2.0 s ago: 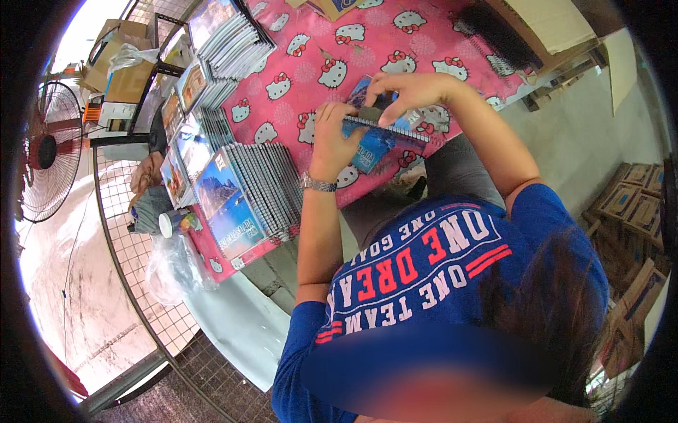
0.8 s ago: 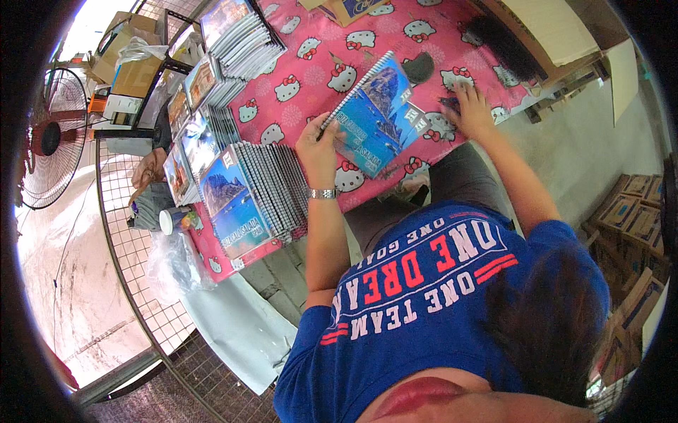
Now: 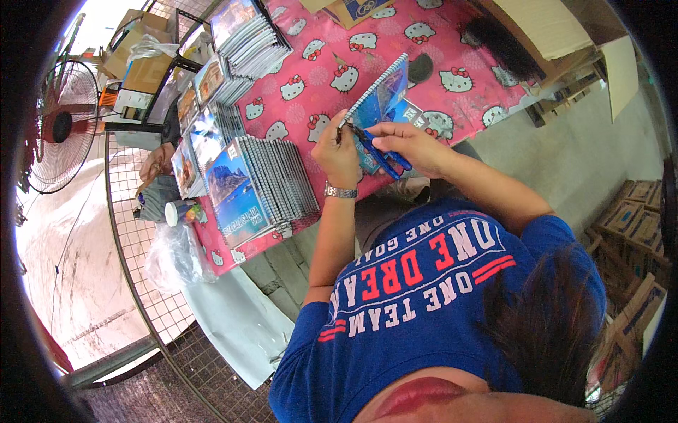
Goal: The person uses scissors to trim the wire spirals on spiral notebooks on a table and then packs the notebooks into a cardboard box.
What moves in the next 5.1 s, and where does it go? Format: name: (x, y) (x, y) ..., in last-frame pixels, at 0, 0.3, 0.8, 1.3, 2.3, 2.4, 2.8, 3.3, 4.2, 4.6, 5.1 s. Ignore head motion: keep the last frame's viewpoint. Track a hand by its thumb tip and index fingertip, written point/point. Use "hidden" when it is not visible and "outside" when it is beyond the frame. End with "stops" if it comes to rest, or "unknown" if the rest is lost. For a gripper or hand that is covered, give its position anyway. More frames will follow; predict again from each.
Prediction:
blue spiral notebook: (378, 97) (257, 142) (237, 184) (237, 194) stops
blue spiral notebook: (400, 118) (400, 118) (400, 118) (400, 118) (372, 118) (366, 121) (356, 124) (356, 121) (350, 121) (366, 124) (369, 127)
blue-handled cutting pliers: (379, 151) (430, 119) (462, 105) stops
dark green rounded pad: (420, 69) (420, 69) (420, 69) (420, 69) (420, 69) (420, 69) (420, 69) (420, 69) (414, 72) (398, 115) (424, 112)
black wire spiral: hidden hidden hidden hidden (439, 110) (434, 112) (419, 118) (423, 117) (426, 123) (433, 132) (424, 136)
left hand: (348, 125)/(344, 112) (203, 169)/(200, 143) (227, 171)/(215, 152) (221, 199)/(205, 192) (354, 120)/(357, 106) (361, 127)/(365, 109) (377, 124)/(378, 113) (385, 124)/(381, 115) (390, 128)/(395, 115) (394, 135)/(381, 124) (402, 143)/(391, 127)
right hand: (375, 145)/(363, 140) (434, 129)/(431, 106) (475, 66)/(478, 56) (488, 48)/(487, 44) (445, 99)/(431, 88) (435, 102)/(418, 91) (412, 118)/(399, 109) (422, 115)/(412, 106) (409, 83)/(412, 63) (412, 127)/(390, 115) (426, 123)/(404, 119)

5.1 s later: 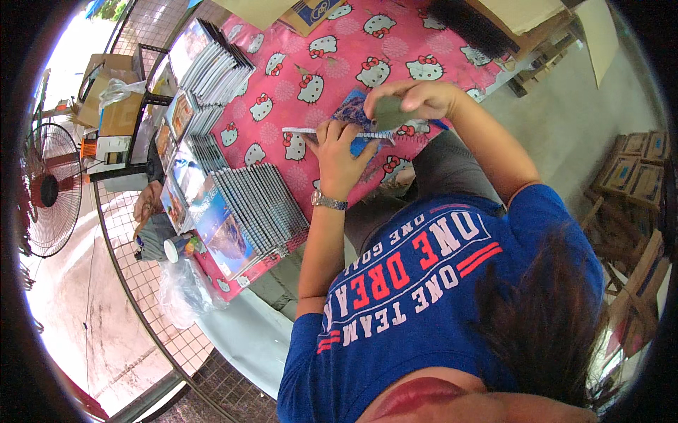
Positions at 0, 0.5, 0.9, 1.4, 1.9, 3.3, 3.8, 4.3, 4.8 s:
blue spiral notebook: (337, 135) (337, 133) (337, 132) (348, 133) (365, 133) (342, 105) (339, 108) (215, 227) (218, 222)
blue-handled cutting pliers: (439, 124) (439, 124) (439, 124) (439, 124) hidden (326, 169) (337, 183) (421, 104) (427, 95)
dark green rounded pad: (390, 111) (373, 122) (351, 121) (351, 116) (343, 113) (390, 68) stops
black wire spiral: (396, 133) (399, 134) (373, 132) (370, 131) (381, 129) hidden hidden hidden hidden
left hand: (375, 145)/(360, 130) (374, 144)/(356, 127) (348, 139)/(334, 127) (353, 138)/(336, 124) (329, 135)/(321, 122) (313, 140)/(308, 133) (316, 144)/(307, 134) (208, 274)/(202, 270) (207, 242)/(197, 241)
right hand: (393, 123)/(371, 121) (389, 132)/(365, 123) (371, 127)/(345, 123) (366, 123)/(345, 112) (358, 115)/(333, 113) (353, 165)/(333, 137) (354, 166)/(336, 148) (432, 87)/(426, 69) (456, 25)/(457, 20)

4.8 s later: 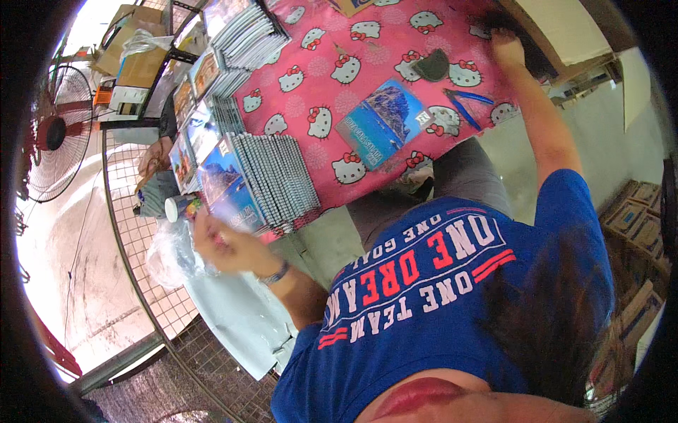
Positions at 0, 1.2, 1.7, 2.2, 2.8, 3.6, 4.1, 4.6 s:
blue spiral notebook: (382, 123) (356, 120) (350, 118) (347, 121) (368, 122) (366, 126) (366, 126) (379, 132)
dark green rounded pad: (431, 66) (431, 66) (431, 66) (431, 66) (429, 118) (423, 120) (392, 119) (387, 116)
black wire spiral: hidden (405, 106) (401, 113) (404, 118) (425, 144) (415, 143) (400, 135) (398, 132)
left hand: (214, 214)/(203, 211) (360, 123)/(362, 111) (384, 122)/(380, 107) (383, 125)/(387, 110) (403, 142)/(392, 128) (405, 144)/(390, 126) (380, 138)/(367, 122) (372, 135)/(360, 119)
right hand: (494, 38)/(496, 33) (409, 109)/(397, 98) (409, 118)/(401, 107) (403, 104)/(403, 83) (440, 130)/(408, 119) (428, 135)/(402, 122) (413, 136)/(385, 121) (404, 131)/(376, 118)

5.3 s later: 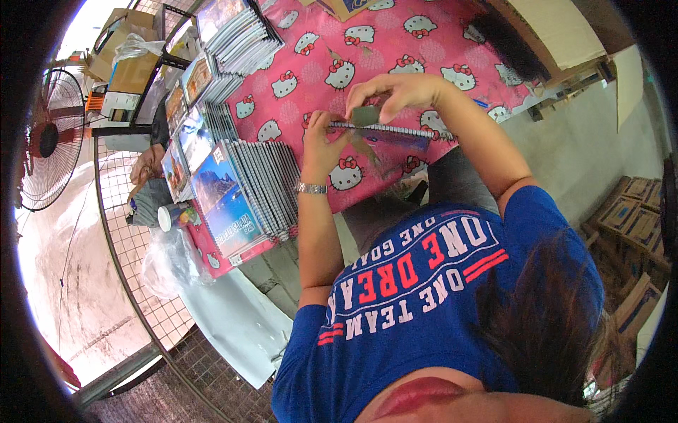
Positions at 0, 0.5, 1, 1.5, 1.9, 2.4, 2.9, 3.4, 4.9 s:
blue spiral notebook: (381, 135) (358, 113) (356, 111) (351, 110) (187, 216) (219, 196) (221, 204) stops
blue-handled cutting pliers: (480, 104) (453, 106) (360, 172) (360, 199) (359, 141) (295, 191) (239, 225) (254, 241) (253, 245)
dark green rounded pad: (364, 115) (431, 67) stops
left hand: (350, 133)/(341, 120) (331, 139)/(325, 136) (330, 145)/(322, 139) (326, 146)/(320, 137) (125, 180)/(127, 162) (224, 208)/(204, 195) (229, 222)/(210, 206) (257, 239)/(259, 243) (262, 239)/(268, 233)
right hand: (381, 127)/(355, 117) (448, 112)/(457, 82) (377, 174)/(360, 141) (361, 171)/(342, 155) (375, 146)/(351, 122) (318, 182)/(308, 167) (270, 214)/(256, 204) (292, 189)/(269, 189) (283, 189)/(273, 186)

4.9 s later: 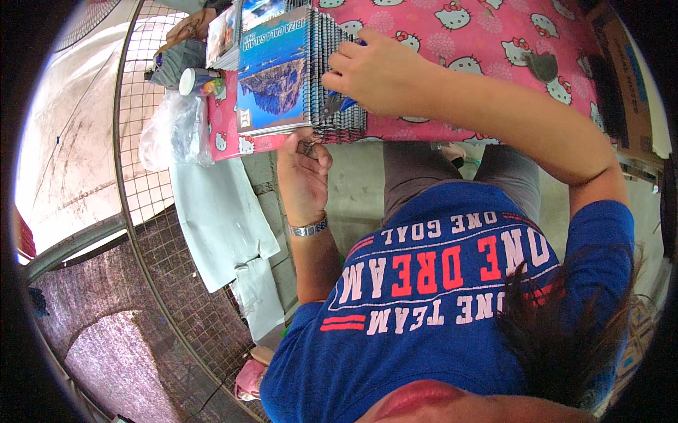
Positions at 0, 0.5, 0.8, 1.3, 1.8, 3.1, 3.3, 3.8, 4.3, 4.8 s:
blue-handled cutting pliers: (338, 104) (340, 104) (339, 110) (343, 106) (349, 106) (352, 114) (351, 115) (353, 121) (354, 117) (361, 118)
left hand: (296, 133)/(306, 130) (316, 136)/(316, 134) (319, 136)/(318, 136) (319, 137)/(320, 137) (325, 137)/(324, 134) (330, 141)/(329, 139) (335, 139)/(334, 137) (339, 138)/(337, 136) stops
right hand: (351, 88)/(341, 80) (351, 88)/(346, 82) (358, 94)/(354, 89) (359, 94)/(358, 88) (365, 94)/(359, 87) (371, 106)/(369, 100) (366, 102)/(364, 96) (368, 111)/(366, 104) (371, 108)/(371, 101) (373, 112)/(374, 104)

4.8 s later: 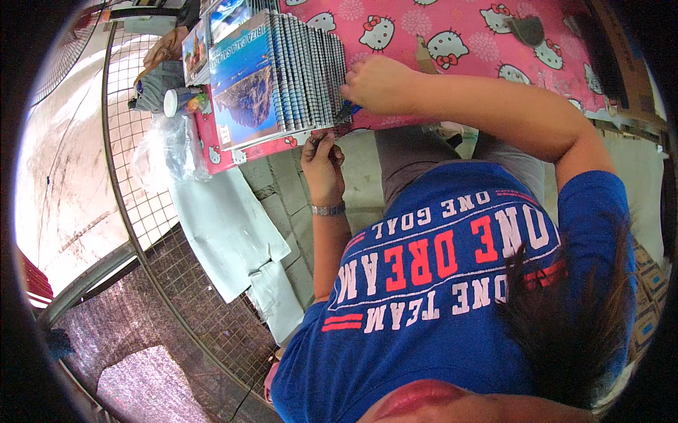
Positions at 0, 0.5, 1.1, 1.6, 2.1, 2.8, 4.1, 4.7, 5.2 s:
blue-handled cutting pliers: (347, 109) (350, 109) (347, 107) (348, 110) (350, 113) (358, 106) (359, 112) (367, 111) (367, 109)
left hand: (331, 135)/(326, 133) (334, 134)/(330, 134) (339, 131)/(334, 130) (337, 130)/(335, 130) (345, 128)/(338, 129) (344, 129)/(336, 130) (352, 128)/(347, 126) (364, 124)/(355, 123) (361, 124)/(358, 122)
right hand: (359, 101)/(358, 94) (361, 100)/(365, 95) (355, 97)/(355, 91) (356, 98)/(355, 93) (357, 99)/(360, 95) (367, 98)/(370, 95) (374, 108)/(374, 104) (374, 102)/(371, 95) (371, 104)/(364, 95)

